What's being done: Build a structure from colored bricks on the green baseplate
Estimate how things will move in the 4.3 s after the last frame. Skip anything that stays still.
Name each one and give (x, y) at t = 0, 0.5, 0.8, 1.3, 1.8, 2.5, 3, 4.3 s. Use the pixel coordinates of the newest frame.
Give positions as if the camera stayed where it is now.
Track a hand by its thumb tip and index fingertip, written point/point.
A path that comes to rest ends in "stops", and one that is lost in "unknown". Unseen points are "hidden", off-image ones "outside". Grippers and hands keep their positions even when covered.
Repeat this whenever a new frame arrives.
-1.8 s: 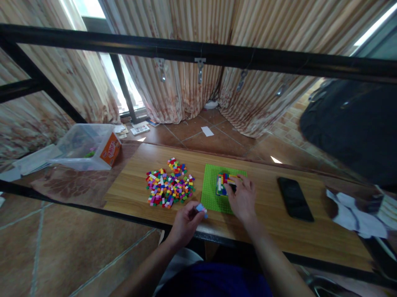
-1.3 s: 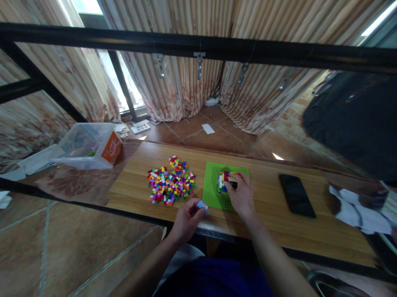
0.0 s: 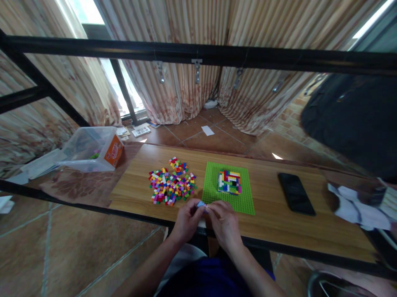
right hand: (207, 208)/(204, 210) (231, 188)/(229, 188) (229, 185)/(227, 186) (229, 185)/(228, 186) (230, 190)/(225, 186) (214, 201)/(211, 198) (206, 206)/(203, 208) (231, 183)/(229, 185)

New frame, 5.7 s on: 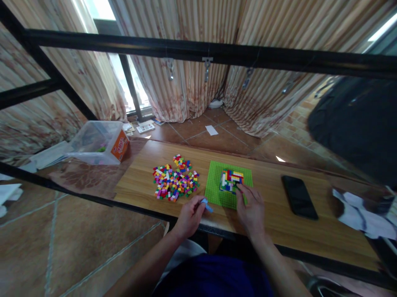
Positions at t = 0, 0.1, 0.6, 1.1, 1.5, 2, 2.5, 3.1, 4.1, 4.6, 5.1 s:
long light blue brick: (206, 205) (207, 204) (205, 203) (207, 204) (208, 208) (207, 208) (207, 208) (206, 207) (229, 207) (227, 207) (223, 200)
small light blue brick: hidden hidden hidden (209, 204) (236, 194) (246, 191) (244, 188) (243, 189) (244, 190) hidden hidden
left hand: (206, 203)/(208, 202) (206, 203)/(208, 201) (207, 205)/(207, 206) (207, 204)/(206, 206) (207, 204)/(207, 206) (206, 204)/(207, 205) (207, 204)/(207, 203) (206, 202)/(207, 201) (238, 201)/(238, 187) (235, 198)/(234, 190) (231, 198)/(227, 197)
right hand: (237, 192)/(234, 186) (230, 196)/(227, 192) (208, 202)/(204, 204) (210, 204)/(207, 204) (238, 196)/(236, 195) (249, 193)/(248, 194) (246, 189)/(246, 190) (245, 190)/(244, 193) (250, 189)/(249, 191) (242, 182)/(244, 183) (240, 181)/(242, 182)

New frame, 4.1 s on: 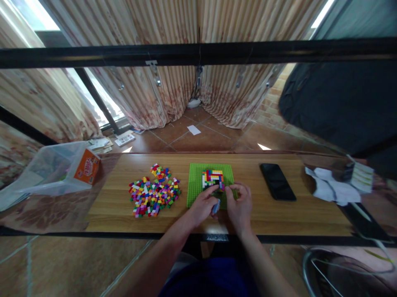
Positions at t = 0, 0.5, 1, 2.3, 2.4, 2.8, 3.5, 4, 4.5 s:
long light blue brick: (216, 208) (214, 208) (209, 203) (209, 186) (211, 187) stops
left hand: (218, 203)/(220, 186) (216, 200)/(215, 190) (211, 201)/(208, 200) (208, 188)/(210, 185) (207, 188)/(209, 185) (203, 189)/(204, 179) (211, 184)/(205, 175) (210, 182)/(201, 173) (165, 227)/(167, 221)
right hand: (229, 187)/(229, 189) (221, 181)/(225, 181) (220, 180)/(223, 181) (236, 188)/(233, 190) stops

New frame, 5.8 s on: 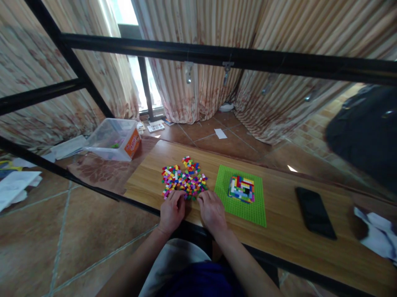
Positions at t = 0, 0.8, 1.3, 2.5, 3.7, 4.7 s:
right hand: (199, 198)/(198, 201) (199, 204)/(194, 207) (248, 192)/(242, 190) (254, 191)/(248, 189) (252, 189)/(251, 186) (251, 190)/(255, 183)

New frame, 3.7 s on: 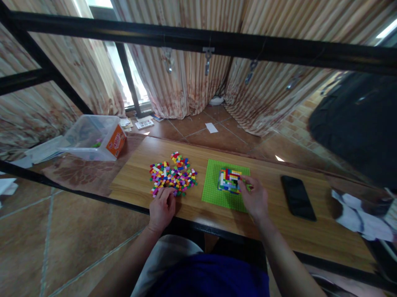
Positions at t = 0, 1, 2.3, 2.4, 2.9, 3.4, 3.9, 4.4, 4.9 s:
right hand: (240, 181)/(239, 178) (239, 182)/(242, 176) (238, 186)/(236, 186) (241, 184)/(238, 184) stops

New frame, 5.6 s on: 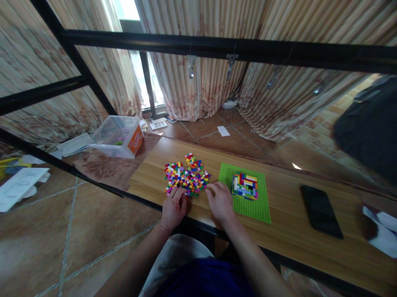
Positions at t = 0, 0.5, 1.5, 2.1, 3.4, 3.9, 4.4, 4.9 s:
right hand: (208, 189)/(204, 189) (208, 189)/(205, 191) (255, 193)/(251, 193) (254, 192)/(251, 192) (258, 193)/(254, 192) (256, 192)/(251, 192) (256, 192)/(252, 191) (262, 190)/(262, 190)

